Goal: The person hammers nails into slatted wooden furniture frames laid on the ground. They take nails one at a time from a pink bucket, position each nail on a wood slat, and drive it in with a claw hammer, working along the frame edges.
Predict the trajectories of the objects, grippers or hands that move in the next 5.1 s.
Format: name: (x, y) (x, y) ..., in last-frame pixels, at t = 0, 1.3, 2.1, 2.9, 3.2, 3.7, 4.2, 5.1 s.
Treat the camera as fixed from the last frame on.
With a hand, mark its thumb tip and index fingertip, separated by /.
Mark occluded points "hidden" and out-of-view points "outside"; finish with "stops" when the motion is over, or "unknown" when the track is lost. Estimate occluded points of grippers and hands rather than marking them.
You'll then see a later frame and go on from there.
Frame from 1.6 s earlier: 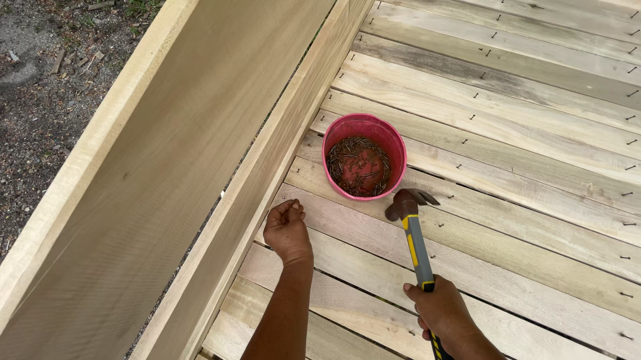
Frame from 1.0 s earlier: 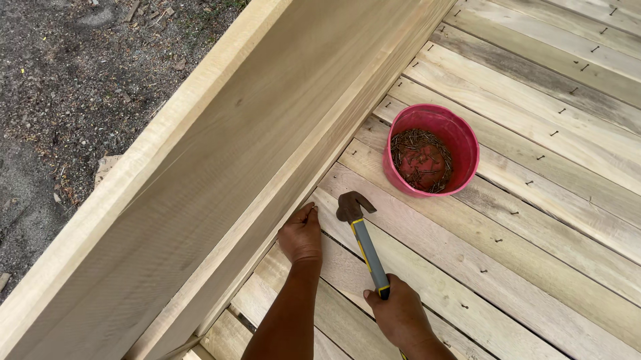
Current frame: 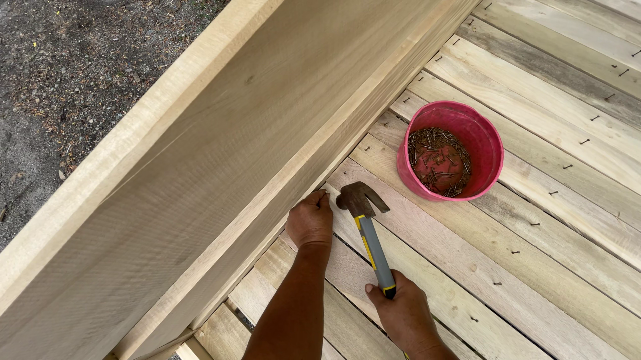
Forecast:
claw hammer with grey and yellow handle: (373, 243) (363, 232) (361, 233) (451, 201) (479, 202) (477, 214) (480, 216) (391, 253)
small metal nail: hidden hidden hidden hidden hidden hidden (438, 171) (301, 229)
left hand: (326, 194)/(325, 194) (318, 217)/(320, 209) (318, 216)/(322, 209) (386, 156)/(397, 145) (419, 162)/(420, 162) (416, 172)/(403, 155) (434, 172)/(435, 166) (297, 231)/(299, 229)
right hand: (369, 286)/(379, 289) (353, 270)/(362, 273) (351, 273)/(363, 274) (423, 235)/(433, 250) (454, 237)/(462, 251) (457, 244)/(465, 254) (450, 245)/(457, 261) (377, 288)/(386, 301)

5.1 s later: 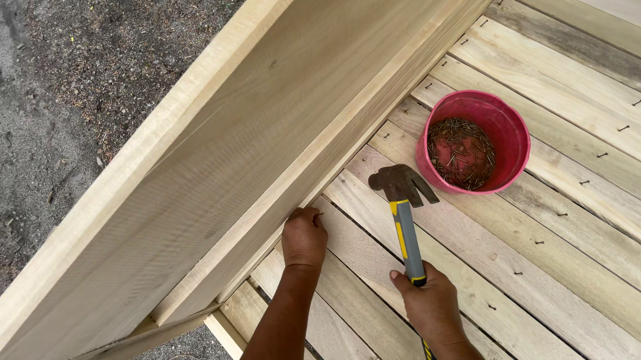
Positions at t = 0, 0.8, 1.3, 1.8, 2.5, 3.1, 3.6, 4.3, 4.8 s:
claw hammer with grey and yellow handle: (408, 240) (374, 261) (373, 258) (372, 256) (373, 259) (366, 256) (369, 248) (350, 251) (354, 248)
left hand: (315, 216)/(317, 214) (315, 219)/(314, 218) (309, 216)/(310, 206) (315, 212)/(316, 209) (319, 209)/(319, 209) (320, 209)/(321, 206) (316, 230)/(314, 222) stops
right hand: (393, 274)/(402, 286) (372, 300)/(383, 304) (369, 297)/(380, 300) (370, 296)/(380, 303) (370, 299)/(378, 306) (358, 292)/(370, 300) (356, 288)/(367, 300) (336, 290)/(347, 297) (340, 286)/(350, 299)

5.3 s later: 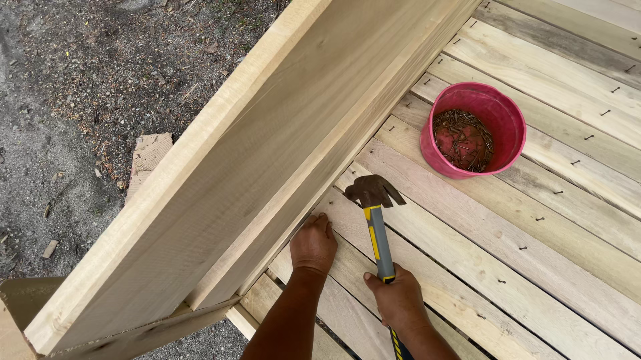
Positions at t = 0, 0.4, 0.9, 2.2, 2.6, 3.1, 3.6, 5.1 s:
claw hammer with grey and yellow handle: (380, 241) (462, 221) (524, 210) (517, 241) (510, 244) (483, 246) (463, 242) (372, 264)
pink bucket of nails: (474, 130) (474, 130) (464, 140) (460, 196) stops
small metal nail: hidden hidden hidden hidden hidden hidden (436, 198) (307, 226)
left hand: (328, 223)/(326, 220) (379, 181)/(380, 175) (446, 170)/(444, 173) (466, 211)/(476, 210) (436, 189)/(431, 178) (440, 212)/(421, 189) (426, 202)/(433, 199) (309, 225)/(310, 224)
right hand: (365, 274)/(376, 287) (430, 247)/(440, 264) (485, 233)/(496, 251) (480, 265)/(492, 281) (476, 268)/(485, 284) (451, 273)/(467, 291) (434, 272)/(444, 285) (374, 306)/(384, 310)

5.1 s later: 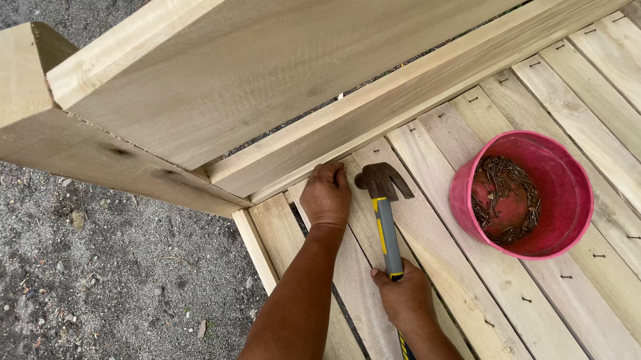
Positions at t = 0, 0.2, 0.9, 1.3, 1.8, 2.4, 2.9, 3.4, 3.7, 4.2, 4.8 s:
claw hammer with grey and yellow handle: (388, 233) (388, 234) (389, 230) (379, 218) (385, 229) (376, 241) (365, 220) (358, 228) (355, 228) (375, 221) (358, 232)
left hand: (341, 169)/(342, 169) (343, 170)/(343, 169) (345, 170)/(344, 169) (345, 172)/(345, 170) (332, 190)/(332, 174) (324, 214)/(336, 184) (323, 209)/(337, 184) (316, 209)/(335, 186) stops
right hand: (374, 272)/(381, 281) (373, 272)/(379, 279) (373, 266)/(382, 272) (367, 259)/(377, 266) (364, 268)/(374, 283) (352, 285)/(366, 291) (340, 265)/(349, 278) (334, 276)/(341, 290) (337, 275)/(344, 291) (345, 267)/(349, 288) (334, 273)/(340, 289)

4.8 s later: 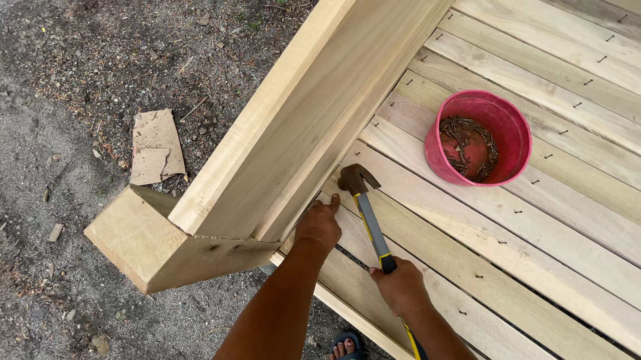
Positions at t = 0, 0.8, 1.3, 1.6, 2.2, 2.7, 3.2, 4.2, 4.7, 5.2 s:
claw hammer with grey and yellow handle: (372, 224) (432, 201) (503, 174) (504, 184) (509, 191) (490, 191) (476, 195) (374, 246) stops
pink bucket of nails: (479, 138) (479, 138) (474, 162) (472, 177) stops
small metal nail: hidden hidden hidden hidden hidden (442, 161) (443, 164) (302, 221) (316, 206) (321, 201)
left hand: (326, 220)/(336, 194) (352, 198)/(352, 177) (459, 209)/(453, 207) (448, 193)/(443, 190) (451, 183)/(460, 178) (442, 180)/(440, 160) (447, 184)/(443, 166) (301, 225)/(301, 220) (315, 208)/(313, 204) (319, 203)/(318, 201)
right hand: (369, 266)/(380, 276) (423, 248)/(438, 264) (483, 222)/(498, 240) (486, 230)/(501, 248) (489, 236)/(503, 255) (468, 237)/(483, 255) (454, 243)/(470, 259) (387, 290)/(401, 297) (381, 292)/(393, 299) (382, 292)/(394, 301)

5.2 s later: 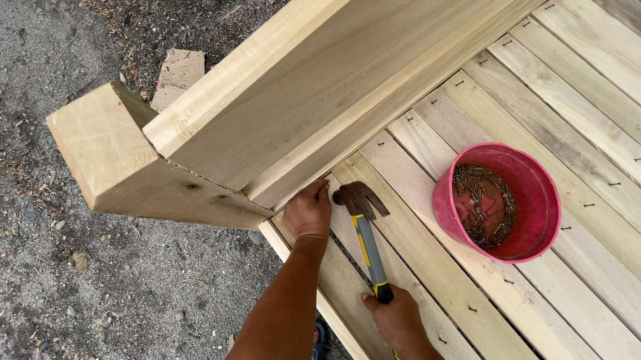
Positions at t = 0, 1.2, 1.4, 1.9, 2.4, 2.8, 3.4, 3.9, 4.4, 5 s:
claw hammer with grey and yellow handle: (369, 249) (371, 248) (372, 248) (371, 249) (370, 239) (369, 239) (366, 245) (365, 245) (360, 237) (369, 239)
left hand: (326, 185)/(326, 183) (326, 186)/(327, 182) (327, 189)/(327, 188) (324, 188)/(324, 186) (324, 189)/(325, 187) (321, 202)/(322, 201) (324, 209)/(323, 197) (322, 208)/(324, 203) stops
right hand: (364, 295)/(374, 307) (364, 295)/(377, 310) (364, 294)/(377, 309) (364, 293)/(375, 308) (360, 286)/(371, 303) (362, 286)/(373, 301) (358, 286)/(367, 294) (358, 289)/(368, 298) (356, 284)/(367, 293) (358, 287)/(369, 300)

